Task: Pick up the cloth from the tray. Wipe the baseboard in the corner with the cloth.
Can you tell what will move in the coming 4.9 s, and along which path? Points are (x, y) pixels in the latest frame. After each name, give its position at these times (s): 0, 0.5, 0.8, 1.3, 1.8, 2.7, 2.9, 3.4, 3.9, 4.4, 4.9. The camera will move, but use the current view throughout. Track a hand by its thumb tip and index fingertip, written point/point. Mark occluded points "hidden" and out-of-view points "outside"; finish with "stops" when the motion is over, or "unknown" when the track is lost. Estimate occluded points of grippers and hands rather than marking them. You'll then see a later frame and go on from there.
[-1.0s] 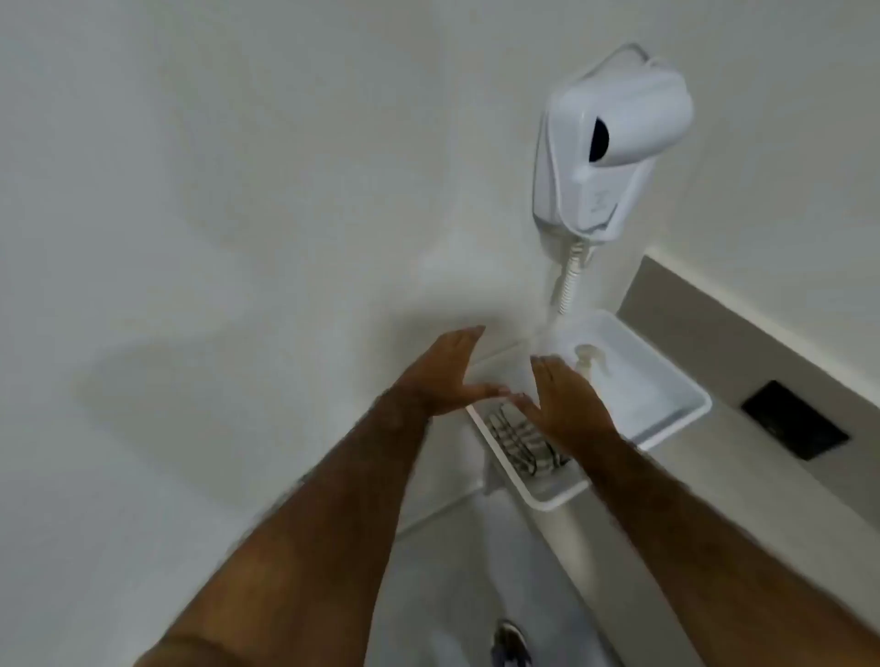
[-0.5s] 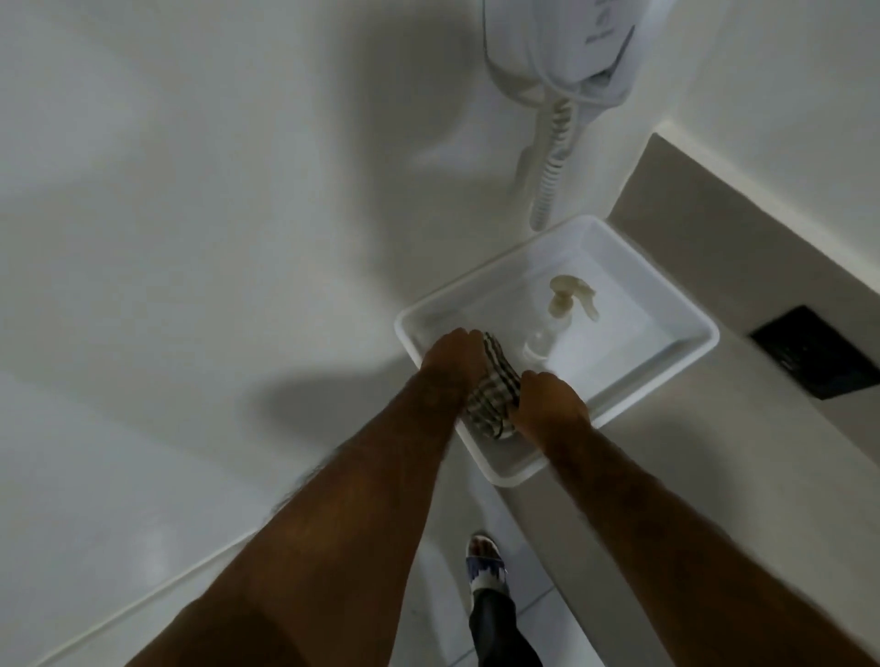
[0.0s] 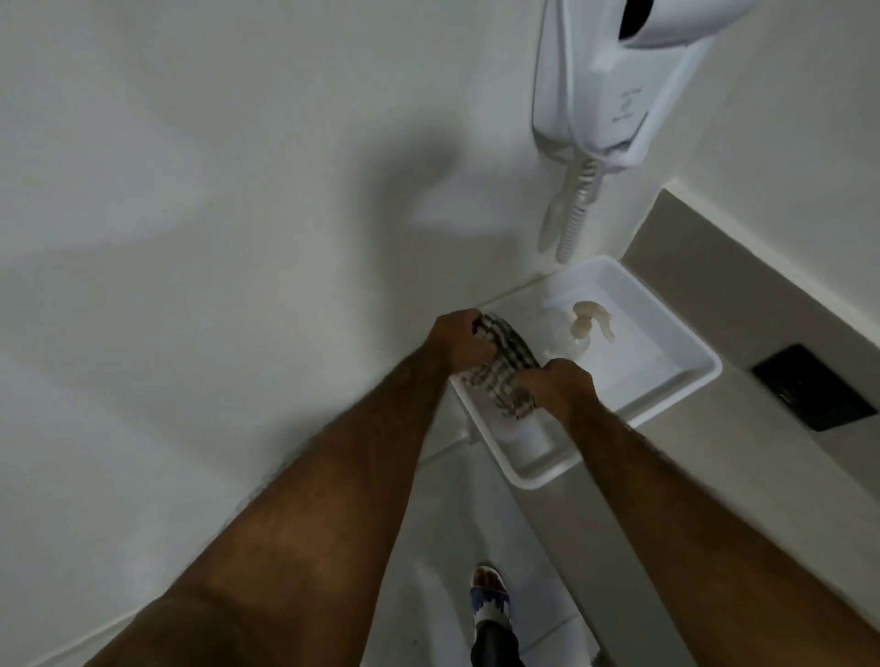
black and white checked cloth: (503, 366) (242, 343) (7, 482) (197, 561) (293, 558) (284, 557) (290, 550) (323, 519) (274, 546) (286, 542) (324, 526)
left hand: (496, 354)/(482, 340) (228, 345)/(238, 322) outside/(37, 440) (185, 575)/(195, 557) (294, 566)/(291, 557) (282, 558)/(284, 557) (288, 552)/(288, 550) (314, 524)/(310, 520) (271, 548)/(269, 547) (285, 546)/(284, 543) (327, 523)/(321, 521)
right hand: (514, 376)/(535, 381) (314, 320)/(316, 308) (108, 437)/(118, 413) (222, 546)/(225, 535) (303, 550)/(305, 543) (305, 496)/(298, 487) (299, 496)/(299, 481) (297, 497)/(298, 482) (311, 489)/(304, 482) stops

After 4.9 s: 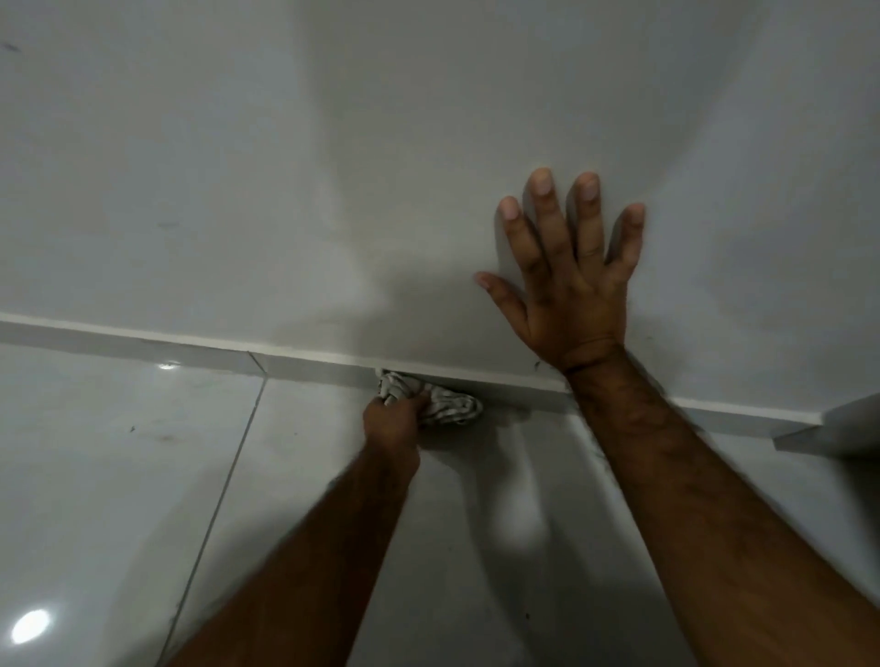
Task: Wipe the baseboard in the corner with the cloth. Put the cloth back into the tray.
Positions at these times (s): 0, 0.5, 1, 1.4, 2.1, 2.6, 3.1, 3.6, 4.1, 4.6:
black and white checked cloth: (428, 400) (453, 397) (433, 396) (449, 394) (302, 382) (449, 400) (416, 385) (477, 127) hidden hidden
left hand: (435, 399)/(425, 389) (456, 398)/(449, 390) (423, 397)/(413, 392) (454, 391)/(431, 379) (315, 386)/(276, 367) (453, 397)/(438, 383) (414, 385)/(410, 373) (390, 66)/(407, 112) unknown
right hand: (492, 260)/(528, 194) (536, 271)/(555, 212) (535, 273)/(572, 213) (535, 271)/(570, 210) (531, 266)/(571, 210) (531, 267)/(574, 210) (489, 361)/(466, 418) (549, 116)/(570, 109) unknown

